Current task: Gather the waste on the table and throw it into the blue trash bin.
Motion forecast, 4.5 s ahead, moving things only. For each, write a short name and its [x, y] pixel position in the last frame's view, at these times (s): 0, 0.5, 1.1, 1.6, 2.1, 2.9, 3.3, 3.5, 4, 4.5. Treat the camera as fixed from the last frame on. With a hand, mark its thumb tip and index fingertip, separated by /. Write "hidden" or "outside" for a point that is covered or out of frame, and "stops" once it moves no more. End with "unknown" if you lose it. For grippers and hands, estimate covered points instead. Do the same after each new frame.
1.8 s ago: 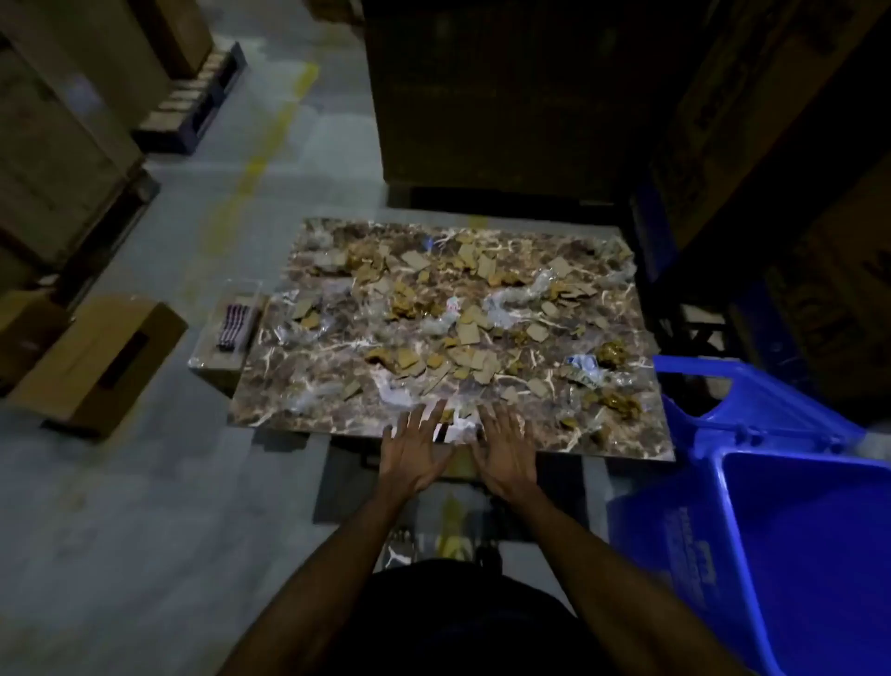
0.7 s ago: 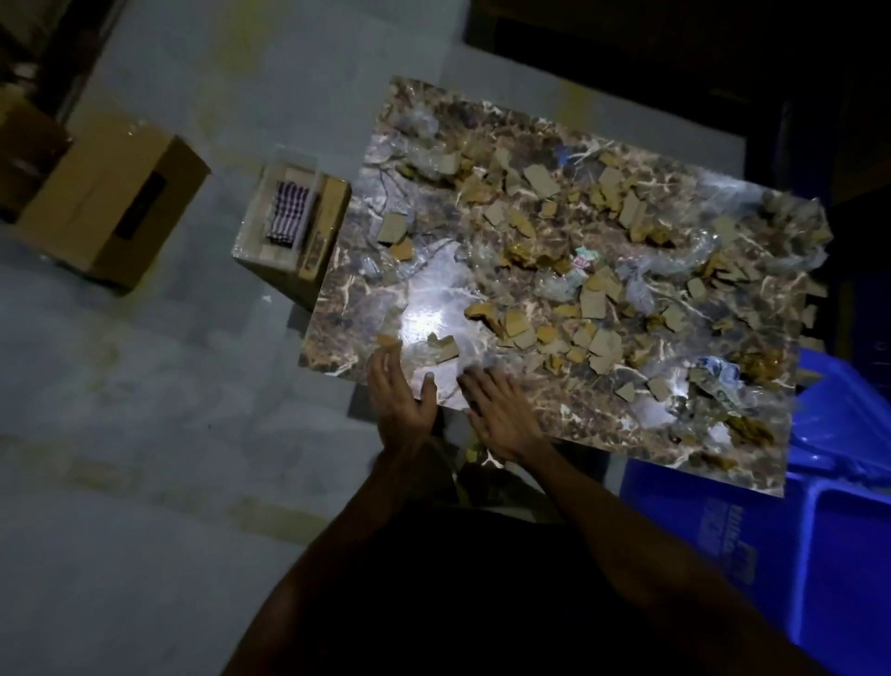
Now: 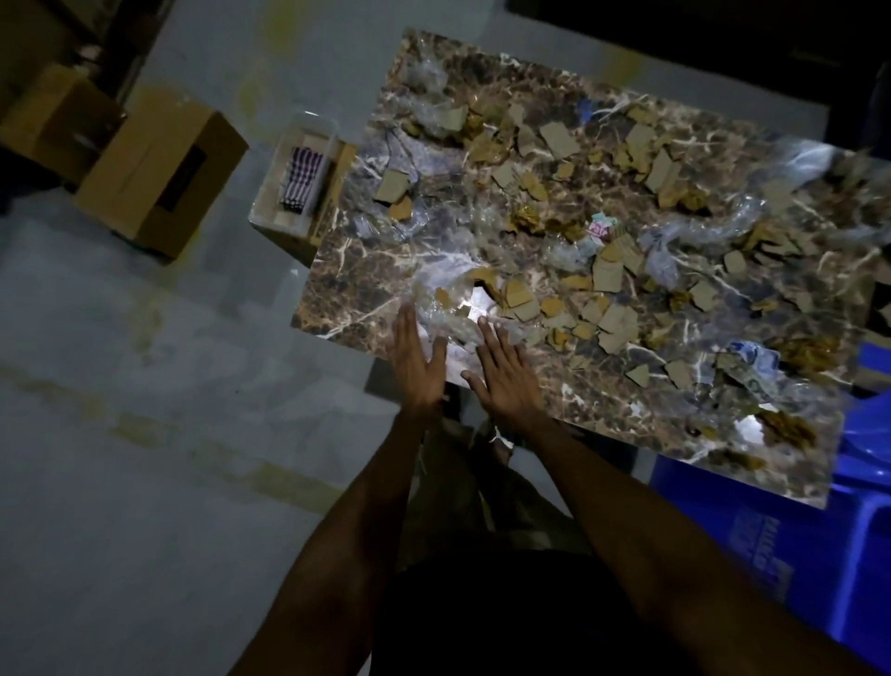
cardboard and plastic scraps: [585, 251] [591, 248] [589, 242] [589, 242] [584, 232] [577, 216] [600, 224] [602, 237] stops
left hand: [439, 330]/[408, 307] [468, 335]/[443, 310] [462, 349]/[454, 326] [375, 290]/[365, 272] [393, 267]/[390, 240] [381, 217]/[368, 191] [411, 248]/[415, 227] [374, 208]/[366, 193] [372, 199]/[372, 192] [367, 224]/[376, 206]
right hand: [467, 369]/[480, 330] [498, 379]/[509, 337] [486, 388]/[483, 372] [445, 346]/[446, 323] [413, 324]/[424, 283] [414, 324]/[423, 281] [415, 328]/[427, 284] [420, 328]/[429, 284] [418, 335]/[428, 287] [374, 293]/[385, 277]

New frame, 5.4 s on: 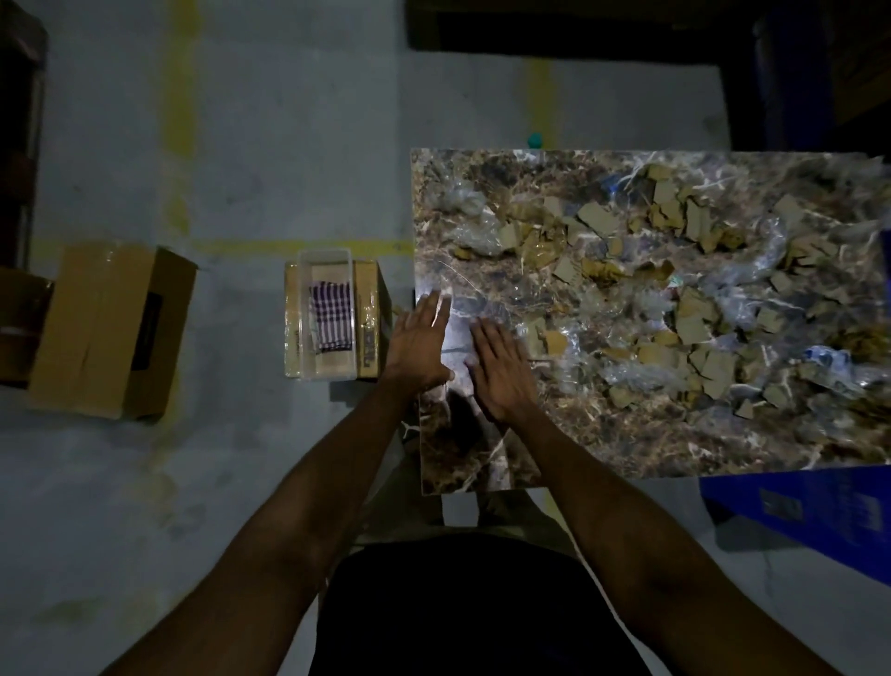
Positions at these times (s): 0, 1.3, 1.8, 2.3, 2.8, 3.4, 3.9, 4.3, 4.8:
cardboard and plastic scraps: [654, 293] [663, 286] [672, 284] [678, 283] [679, 278] [677, 273] [682, 276] [689, 278] [693, 286]
left hand: [456, 375]/[442, 295] [451, 326]/[444, 282] [443, 347]/[446, 278] [452, 327]/[443, 241] [449, 317]/[443, 232] [439, 299]/[441, 233] [448, 310]/[442, 235] [455, 314]/[443, 234] [448, 330]/[452, 290]
right hand: [473, 355]/[479, 322] [488, 286]/[489, 274] [508, 271]/[511, 244] [476, 281]/[473, 245] [498, 258]/[499, 255] [489, 233]/[478, 213] [465, 244]/[463, 214] [475, 266]/[467, 237] [495, 345]/[487, 309]

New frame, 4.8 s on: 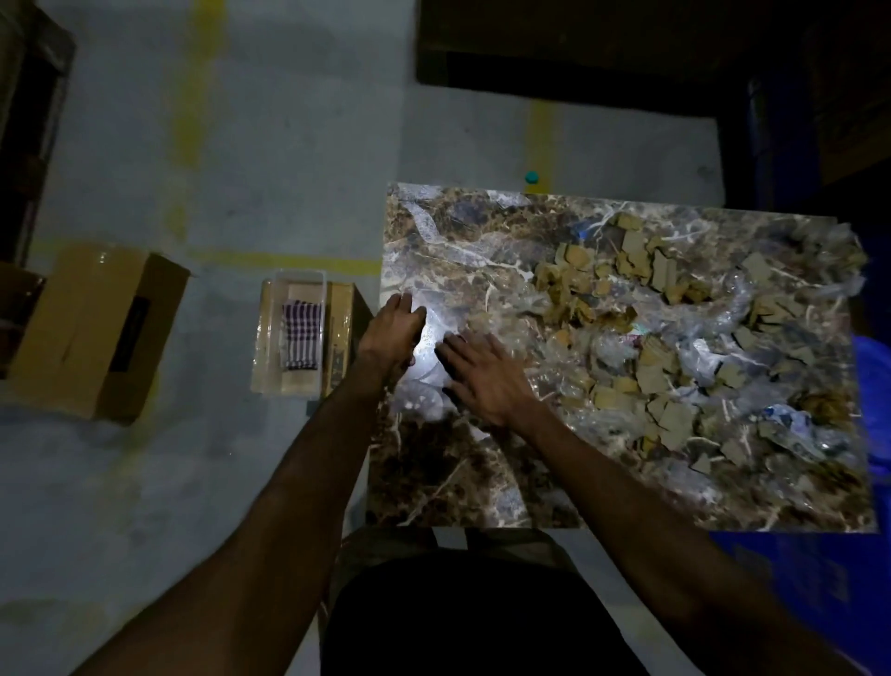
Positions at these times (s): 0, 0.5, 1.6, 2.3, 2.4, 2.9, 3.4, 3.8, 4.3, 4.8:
cardboard and plastic scraps: [654, 334] [641, 343] stops
left hand: [407, 360]/[414, 320] [454, 451]/[448, 404] [505, 517]/[495, 471] [611, 532]/[592, 485] [620, 532]/[605, 484] [642, 534]/[625, 486] [667, 521]/[652, 470] [684, 523]/[673, 461] [706, 525]/[703, 470] [713, 522]/[707, 473]
right hand: [448, 380]/[445, 343] [473, 432]/[461, 397] [554, 515]/[542, 472] [660, 538]/[641, 502] [661, 529]/[644, 494] [692, 524]/[699, 475] [717, 479]/[725, 442] [726, 469]/[706, 435] [756, 476]/[750, 443] [762, 478]/[755, 449]

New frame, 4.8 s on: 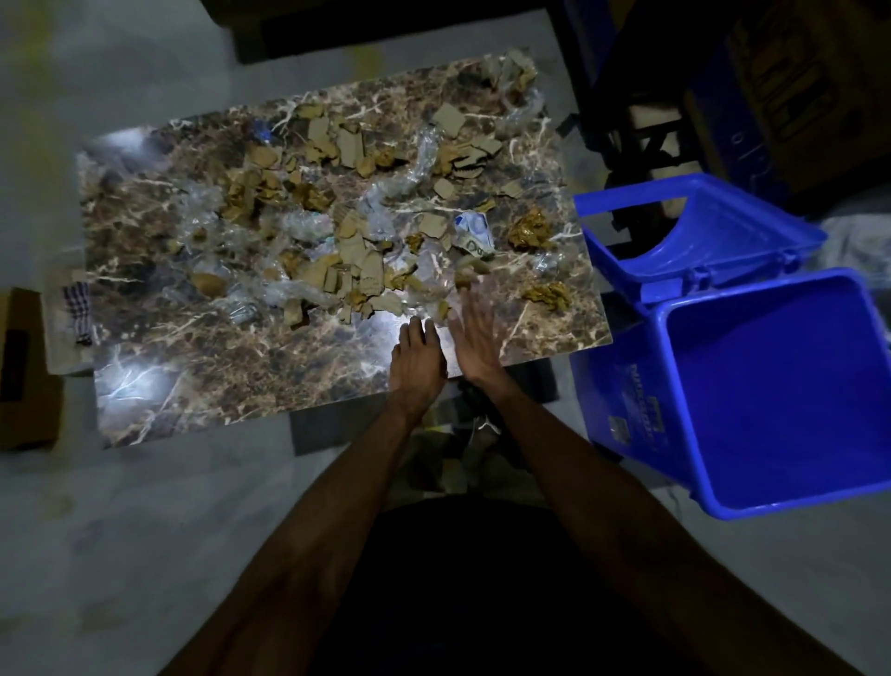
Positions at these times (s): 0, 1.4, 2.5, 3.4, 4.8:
cardboard and plastic scraps: [362, 227] [349, 214] [363, 209] [360, 214] [350, 202]
left hand: [435, 372]/[424, 328] [456, 352]/[440, 286] [487, 334]/[464, 322] [497, 281]/[487, 272] [498, 274]/[449, 206]
right hand: [449, 313]/[466, 292] [462, 263]/[459, 249] [459, 261]/[469, 240] [497, 198]/[512, 183] [493, 148]/[493, 141]

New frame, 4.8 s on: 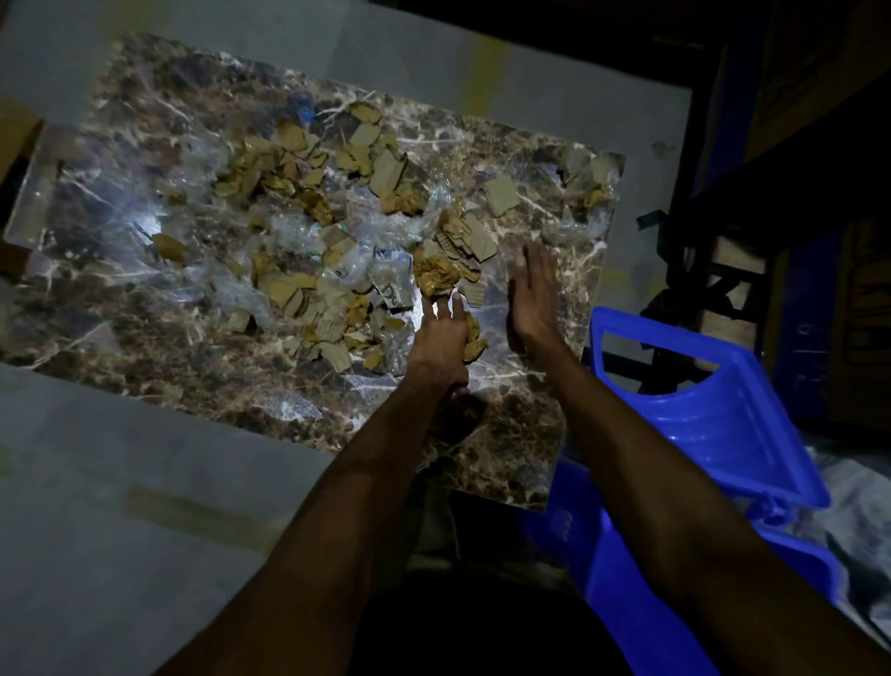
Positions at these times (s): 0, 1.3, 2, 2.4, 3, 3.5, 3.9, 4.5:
cardboard and plastic scraps: [341, 244] [335, 238] [337, 235] [348, 236] [343, 226] [332, 236] [340, 240] [318, 230]
left hand: [464, 384]/[450, 290] [458, 377]/[452, 294] [521, 289]/[512, 275] [533, 293]/[517, 210] [535, 292]/[518, 212] [482, 259]/[483, 237] [416, 315]/[408, 279] [353, 303]/[348, 265]
right hand: [520, 260]/[530, 245] [479, 263]/[481, 239] [580, 235]/[575, 231] [585, 197]/[625, 170] [545, 196]/[546, 172] [497, 236]/[501, 207] [491, 272]/[515, 258] [423, 325]/[458, 295]

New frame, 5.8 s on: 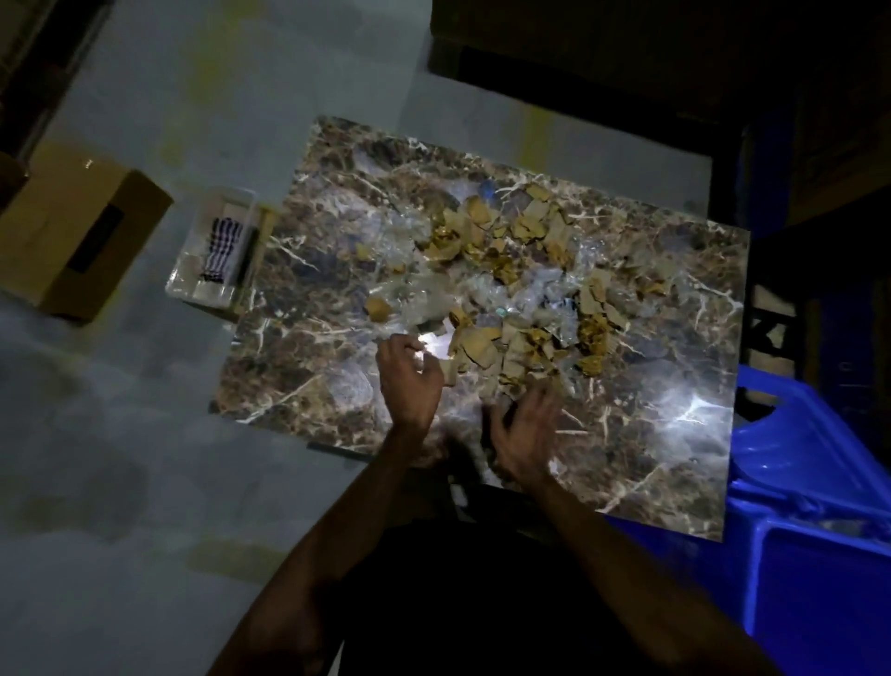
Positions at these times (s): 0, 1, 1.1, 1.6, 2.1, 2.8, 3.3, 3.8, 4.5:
cardboard and plastic scraps: [501, 290] [499, 283] [501, 282] [495, 279] [505, 289] [503, 300] [503, 312] [512, 312] [552, 320]
left hand: [423, 357]/[420, 351] [410, 309]/[420, 293] [395, 292]/[401, 282] [407, 245]/[413, 239] [443, 219]/[442, 211] [471, 185]/[468, 178] [499, 191]/[496, 183] [527, 226]/[527, 217] [555, 251]/[541, 236]
right hand: [494, 403]/[532, 387] [443, 356]/[456, 351] [452, 347]/[466, 349] [470, 278]/[484, 264] [484, 233]/[488, 226] [513, 209]/[506, 218] [517, 223]/[509, 219] [556, 230]/[546, 226] [642, 265]/[662, 254]

